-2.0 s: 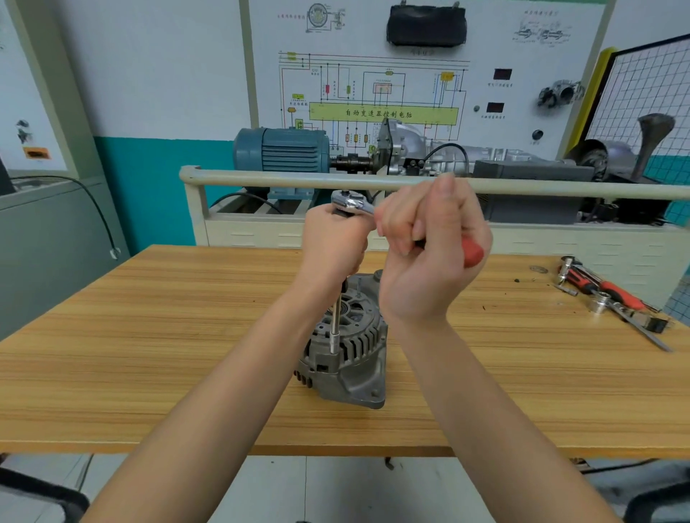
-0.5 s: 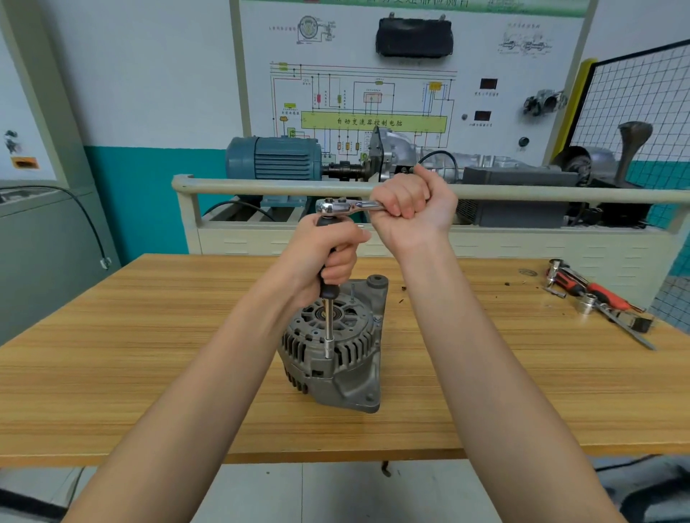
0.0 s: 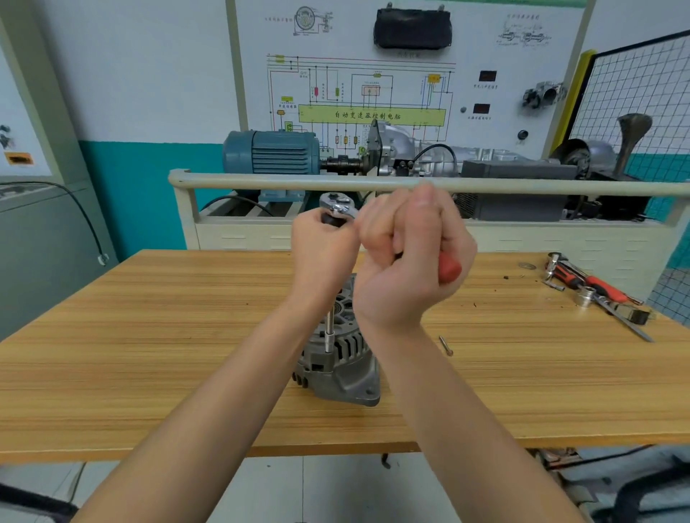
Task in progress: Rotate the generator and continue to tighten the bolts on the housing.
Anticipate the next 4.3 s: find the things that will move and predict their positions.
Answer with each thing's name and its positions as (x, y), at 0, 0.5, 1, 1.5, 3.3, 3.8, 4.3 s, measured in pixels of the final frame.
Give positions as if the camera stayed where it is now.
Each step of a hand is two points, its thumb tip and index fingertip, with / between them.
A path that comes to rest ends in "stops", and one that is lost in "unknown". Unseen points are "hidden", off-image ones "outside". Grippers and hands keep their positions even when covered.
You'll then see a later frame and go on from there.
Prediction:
left hand: (353, 225)/(336, 232) (380, 244)/(347, 256) (351, 229)/(339, 235) (370, 236)/(345, 244) (367, 221)/(359, 229) (364, 231)/(335, 237) (356, 228)/(335, 232)
right hand: (404, 188)/(395, 237) (411, 172)/(432, 206) (418, 167)/(414, 213) (443, 161)/(454, 212) (365, 181)/(350, 226) (435, 161)/(446, 202) (382, 163)/(395, 214)

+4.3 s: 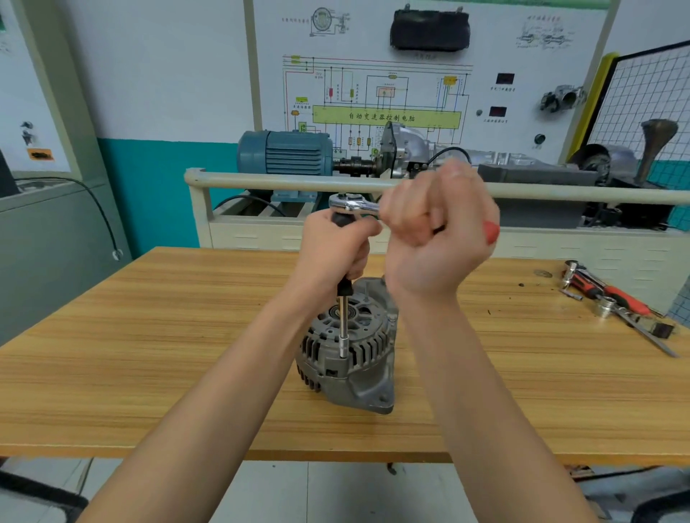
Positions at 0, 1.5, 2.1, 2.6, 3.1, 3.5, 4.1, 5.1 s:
red-handled ratchet wrench with black socket extension: (354, 205) (370, 206) (365, 207) (354, 202) (358, 205) (358, 204) (355, 207) (361, 206)
left hand: (375, 232)/(355, 236) (403, 243)/(368, 251) (373, 232)/(360, 239) (387, 235)/(354, 249) (369, 226)/(360, 238) (392, 235)/(365, 248) (365, 218)/(363, 229) (369, 227)/(357, 231)
right hand: (412, 168)/(425, 222) (447, 175)/(463, 212) (436, 182)/(442, 221) (423, 162)/(443, 195) (410, 176)/(423, 212) (442, 161)/(462, 198) (411, 183)/(416, 211) (424, 168)/(433, 219)

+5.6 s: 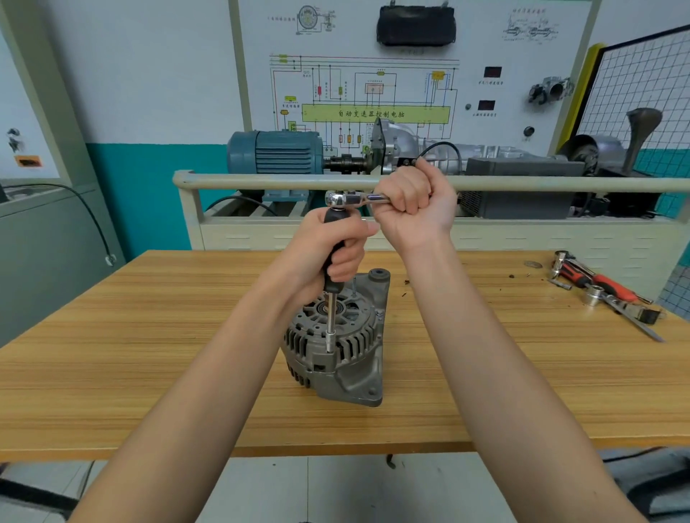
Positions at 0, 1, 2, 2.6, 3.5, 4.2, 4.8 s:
red-handled ratchet wrench with black socket extension: (346, 199) (335, 199) (334, 200) (334, 204) (336, 201) (336, 199) (326, 201)
left hand: (379, 229)/(347, 246) (369, 232)/(334, 245) (367, 231)/(343, 244) (355, 230)/(337, 246) (351, 222)/(333, 226) (368, 221)/(330, 241) (347, 226)/(332, 229)
right hand: (414, 167)/(431, 200) (414, 155)/(430, 192) (412, 156)/(428, 194) (384, 185)/(390, 211) (413, 155)/(422, 206) (415, 156)/(434, 192) (381, 171)/(392, 227)

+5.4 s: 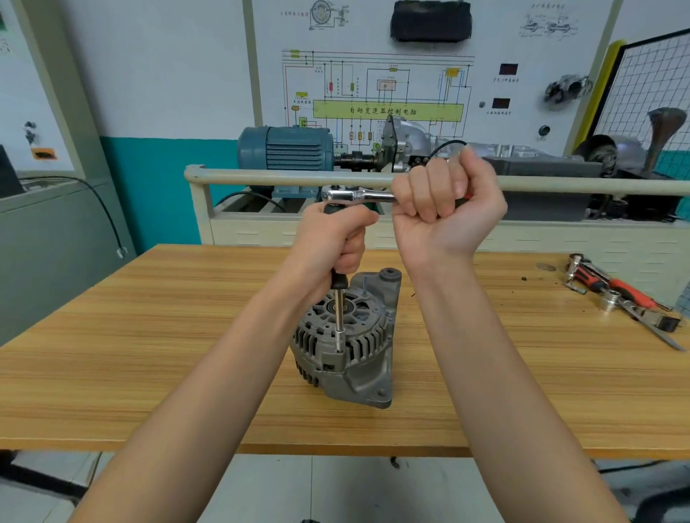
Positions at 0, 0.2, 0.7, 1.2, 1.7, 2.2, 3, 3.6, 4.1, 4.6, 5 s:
left hand: (374, 221)/(344, 231) (353, 222)/(348, 219) (388, 232)/(359, 246) (370, 221)/(349, 230) (391, 233)/(360, 247) (364, 226)/(343, 232) (371, 218)/(336, 233) (384, 232)/(358, 240) (371, 223)/(356, 228) (383, 231)/(359, 239) (381, 224)/(348, 232)
right hand: (442, 152)/(457, 196) (388, 160)/(394, 200) (437, 157)/(460, 193) (448, 158)/(454, 214) (432, 155)/(458, 191) (416, 161)/(421, 216) (443, 147)/(457, 195) (445, 150)/(461, 192) (440, 157)/(446, 212) (448, 148)/(463, 193) (458, 158)/(471, 207)

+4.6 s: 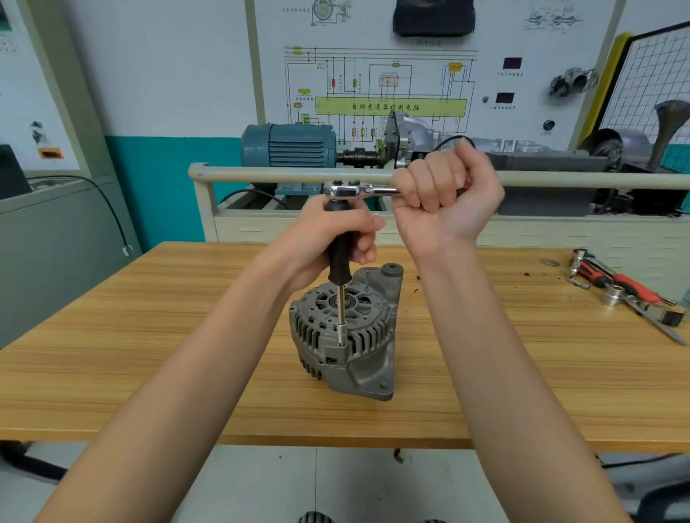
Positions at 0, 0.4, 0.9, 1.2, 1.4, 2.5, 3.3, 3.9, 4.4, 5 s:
left hand: (384, 226)/(360, 234) (382, 219)/(350, 227) (388, 227)/(364, 232) (388, 219)/(356, 228) (377, 217)/(353, 220) (358, 214)/(347, 214) (370, 218)/(345, 221) (383, 221)/(350, 233) (374, 218)/(356, 221) (383, 216)/(341, 233)
right hand: (448, 143)/(462, 188) (457, 153)/(470, 201) (460, 141)/(472, 190) (450, 154)/(464, 189) (451, 144)/(457, 199) (401, 152)/(409, 182) (445, 142)/(452, 198) (436, 144)/(454, 183) (428, 153)/(433, 205) (431, 147)/(447, 181)

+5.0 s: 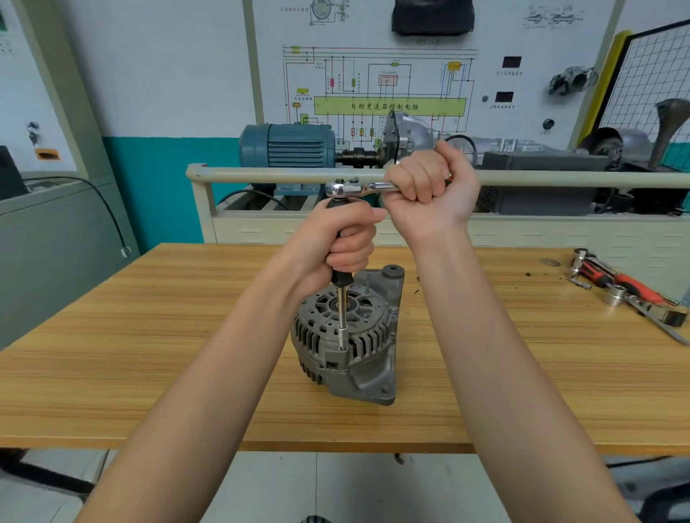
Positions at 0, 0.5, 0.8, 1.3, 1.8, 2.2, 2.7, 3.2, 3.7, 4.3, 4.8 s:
red-handled ratchet wrench with black socket extension: (348, 189) (346, 193) (351, 194) (351, 191) (346, 193) (356, 187) (344, 190) (359, 189) (364, 190) (343, 194) (357, 190)
left hand: (385, 218)/(342, 236) (363, 215)/(348, 219) (390, 220)/(359, 235) (368, 216)/(353, 213) (384, 237)/(344, 244) (378, 223)/(353, 229) (387, 222)/(357, 240) (377, 221)/(357, 229) (396, 226)/(365, 240) (369, 212)/(361, 222) (392, 227)/(356, 239)
right hand: (433, 147)/(450, 182) (409, 154)/(424, 195) (450, 143)/(465, 188) (446, 143)/(449, 201) (436, 145)/(454, 184) (450, 139)/(453, 194) (443, 137)/(461, 179) (433, 147)/(441, 202) (440, 151)/(460, 188) (401, 166)/(403, 207) (447, 152)/(461, 189)

